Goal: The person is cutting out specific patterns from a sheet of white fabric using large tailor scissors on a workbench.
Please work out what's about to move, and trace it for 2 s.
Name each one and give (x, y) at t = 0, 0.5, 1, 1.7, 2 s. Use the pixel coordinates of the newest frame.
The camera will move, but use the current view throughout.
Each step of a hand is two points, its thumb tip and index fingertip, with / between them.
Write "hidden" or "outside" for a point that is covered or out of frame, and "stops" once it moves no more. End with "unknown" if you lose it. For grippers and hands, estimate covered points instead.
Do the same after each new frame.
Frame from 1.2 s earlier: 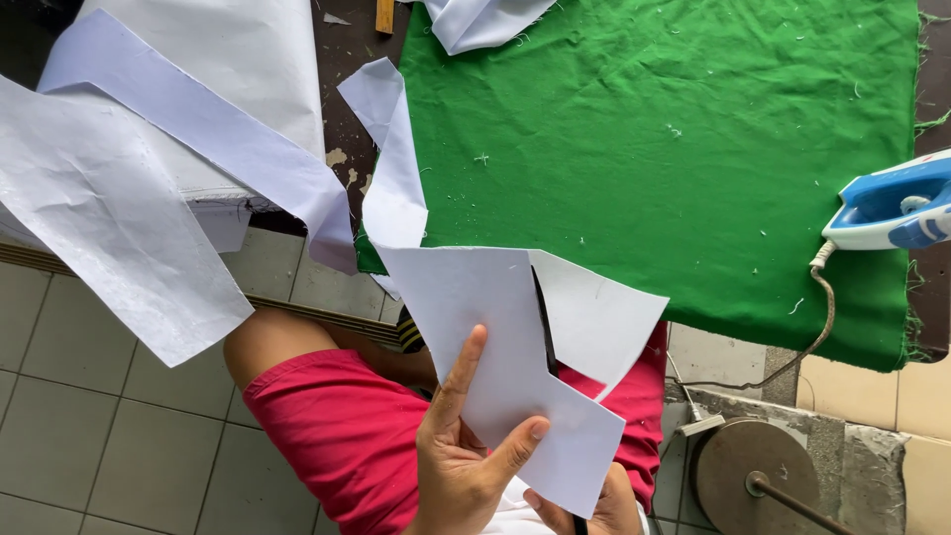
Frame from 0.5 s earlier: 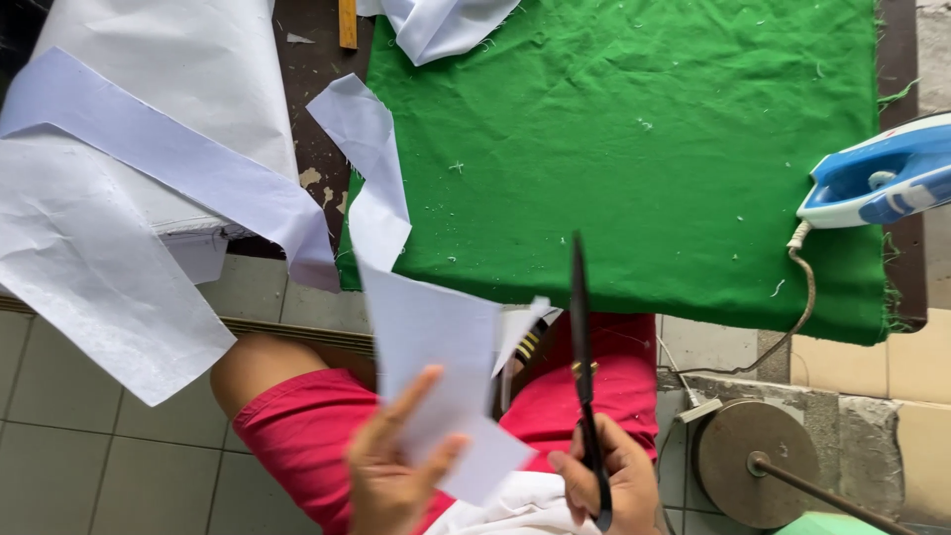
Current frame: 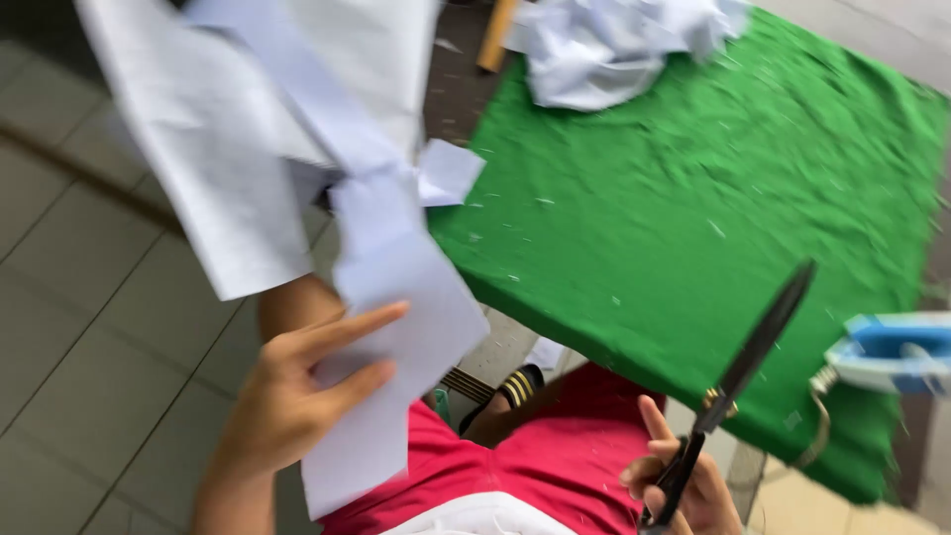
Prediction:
large tailor scissors: (716, 409) (630, 433) (570, 420) (750, 443) (741, 468)
curved white fabric pattern piece: (398, 305) (389, 346) (445, 369) (605, 424) (599, 434)
long white fabric strip: (319, 89) (319, 89) (319, 89) (328, 108) (317, 80)
left hand: (385, 369)/(396, 307) (355, 431)/(379, 354) outside (397, 206)/(348, 193) (395, 154)/(374, 147)
right hand: (655, 497)/(651, 448) (580, 486)/(577, 491) (542, 453)/(524, 415) (676, 427)/(678, 379) (670, 443)/(668, 402)

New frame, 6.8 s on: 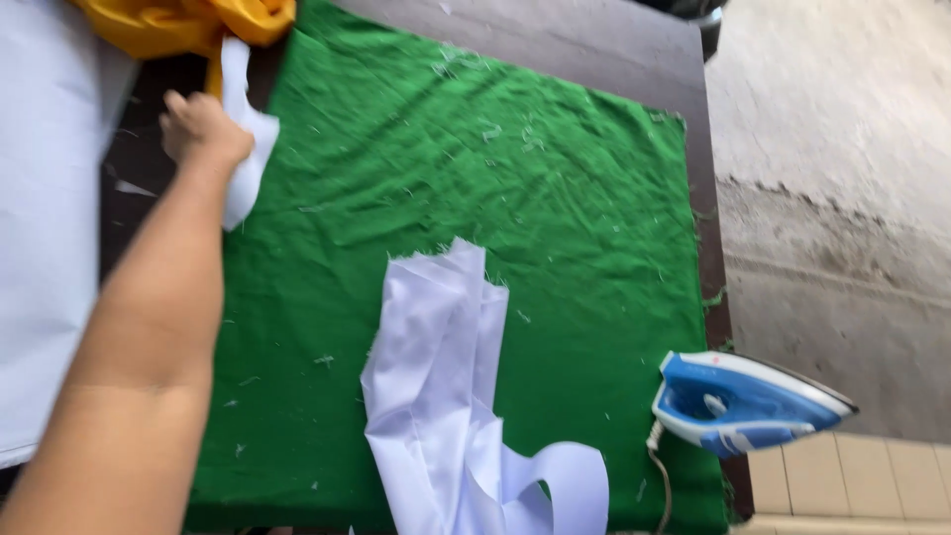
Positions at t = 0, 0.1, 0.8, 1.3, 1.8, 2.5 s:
curved white fabric pattern piece: (565, 476) (565, 476) hidden hidden outside outside
crumpled white cloth: (438, 386) (438, 386) (438, 386) (427, 453) outside (394, 413)
yellow wooden ruler: (214, 77) (222, 60) (194, 80) (343, 324) outside (372, 407)
small folded white pattern piece: (248, 149) (238, 156) (192, 214) (260, 409) outside outside
left hand: (253, 135)/(220, 120) (235, 145)/(203, 129) (179, 198)/(169, 191) unknown

